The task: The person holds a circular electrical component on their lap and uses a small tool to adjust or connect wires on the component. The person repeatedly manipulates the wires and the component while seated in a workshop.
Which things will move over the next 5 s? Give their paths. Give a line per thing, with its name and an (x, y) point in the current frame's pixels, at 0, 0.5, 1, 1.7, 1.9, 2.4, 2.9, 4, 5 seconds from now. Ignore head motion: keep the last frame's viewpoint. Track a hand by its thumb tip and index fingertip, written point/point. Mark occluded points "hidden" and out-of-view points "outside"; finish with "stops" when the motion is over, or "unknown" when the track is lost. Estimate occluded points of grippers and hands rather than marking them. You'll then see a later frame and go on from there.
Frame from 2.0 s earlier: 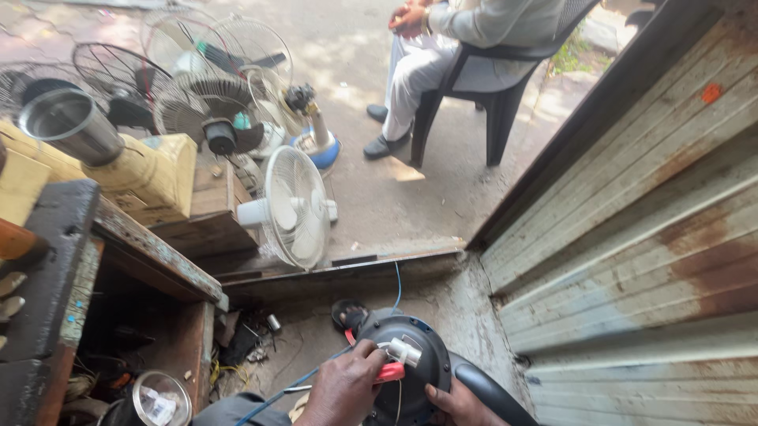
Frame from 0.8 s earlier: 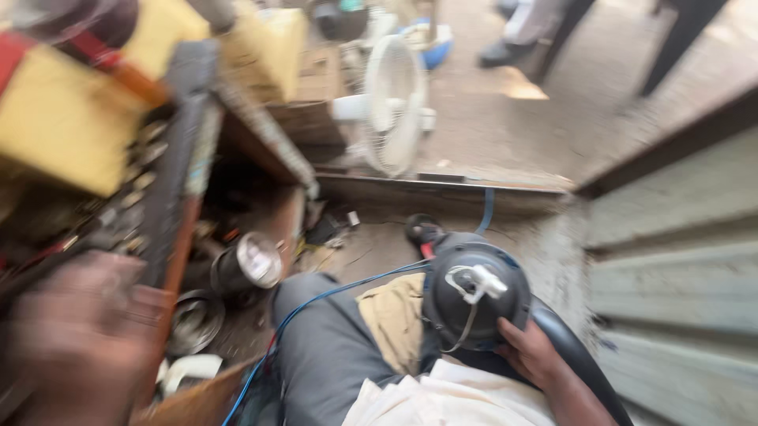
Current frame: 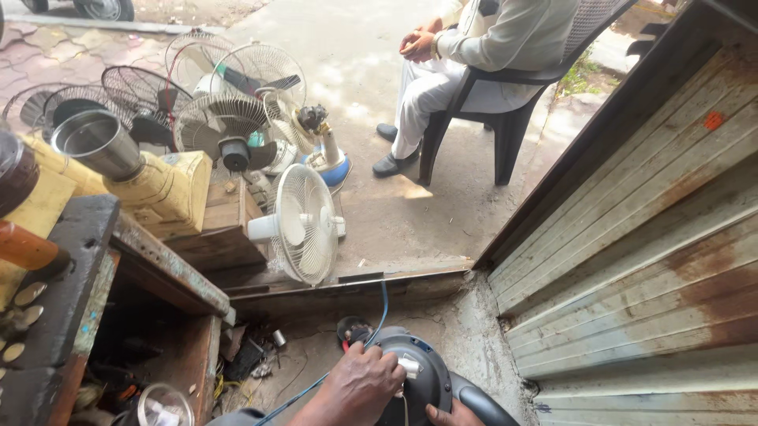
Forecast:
round black ceiling fan motor: (409, 379) (402, 381) (401, 384) (401, 394) (411, 379) (403, 388) stops
left hand: (393, 387)/(388, 376) (400, 382)/(378, 380) (402, 374)/(376, 386) (410, 378)/(383, 387) (406, 387)/(392, 373) (407, 382)/(385, 381) (406, 382)/(386, 381) (410, 379)/(381, 385) (416, 373)/(391, 377)

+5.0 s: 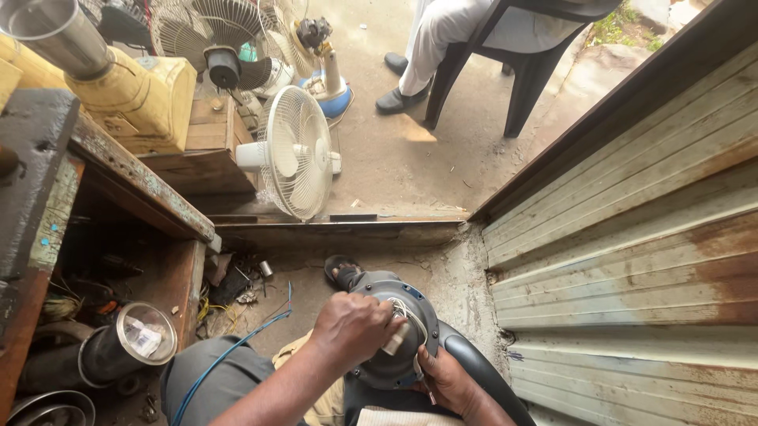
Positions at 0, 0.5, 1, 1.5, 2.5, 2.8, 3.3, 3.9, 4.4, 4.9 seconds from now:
round black ceiling fan motor: (393, 331) (393, 336) (385, 330) (399, 325) (401, 326) (373, 352) (367, 348) (358, 341) (347, 335) (332, 357)
blue electrical wire: (227, 351) (227, 351) (227, 351) outside hidden hidden (197, 368) stops
left hand: (403, 320)/(377, 321) (402, 328)/(375, 325) (226, 349)/(190, 332) (194, 370)/(182, 377) (305, 332)/(336, 329) (340, 344)/(366, 329) (345, 323)/(381, 323) (330, 303)/(377, 300) (322, 298)/(370, 293) (310, 313)/(362, 310)
right hand: (422, 347)/(399, 339) (423, 346)/(398, 340) (419, 337)/(411, 329) (428, 341)/(410, 345) (436, 358)/(424, 332) (425, 371)/(397, 357) (423, 375)/(429, 345) (392, 345)/(380, 324) (365, 346)/(361, 328) (358, 364)/(343, 343)

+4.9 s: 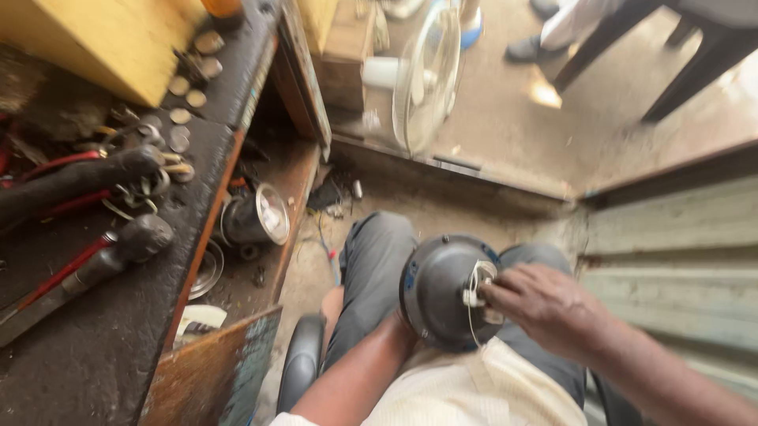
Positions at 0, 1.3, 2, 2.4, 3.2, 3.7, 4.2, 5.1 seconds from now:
round black ceiling fan motor: (450, 292) (413, 264) (413, 272) (400, 270) (431, 283) (435, 282) (430, 274) (422, 274)
left hand: (426, 246)/(480, 261) (372, 226)/(423, 232) (372, 231)/(428, 243) (360, 235)/(420, 246) (398, 239)/(442, 265) (407, 235)/(454, 260) (399, 233)/(447, 256) (389, 232)/(436, 261)
right hand: (495, 308)/(485, 284) (450, 259)/(452, 245) (451, 266)/(463, 266) (431, 261)/(440, 275) (475, 292)/(475, 280) (478, 294)/(481, 282) (491, 284)/(487, 281) (474, 271)/(473, 274)

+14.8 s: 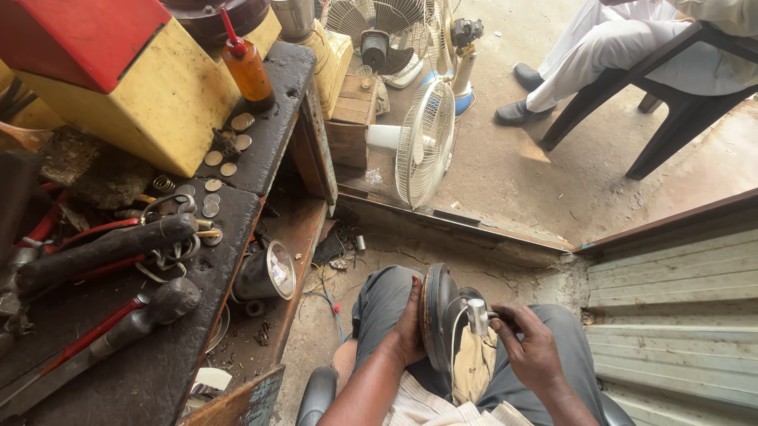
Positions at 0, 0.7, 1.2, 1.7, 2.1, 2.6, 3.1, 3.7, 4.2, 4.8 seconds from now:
right hand: (493, 322)/(494, 309) (494, 321)/(494, 312) (496, 313)/(499, 324) (496, 326)/(495, 310) (497, 311)/(499, 320) (498, 313)/(497, 303) (507, 306)/(504, 309) (502, 304)/(504, 307) (498, 313)/(498, 299) (502, 312)/(500, 303)

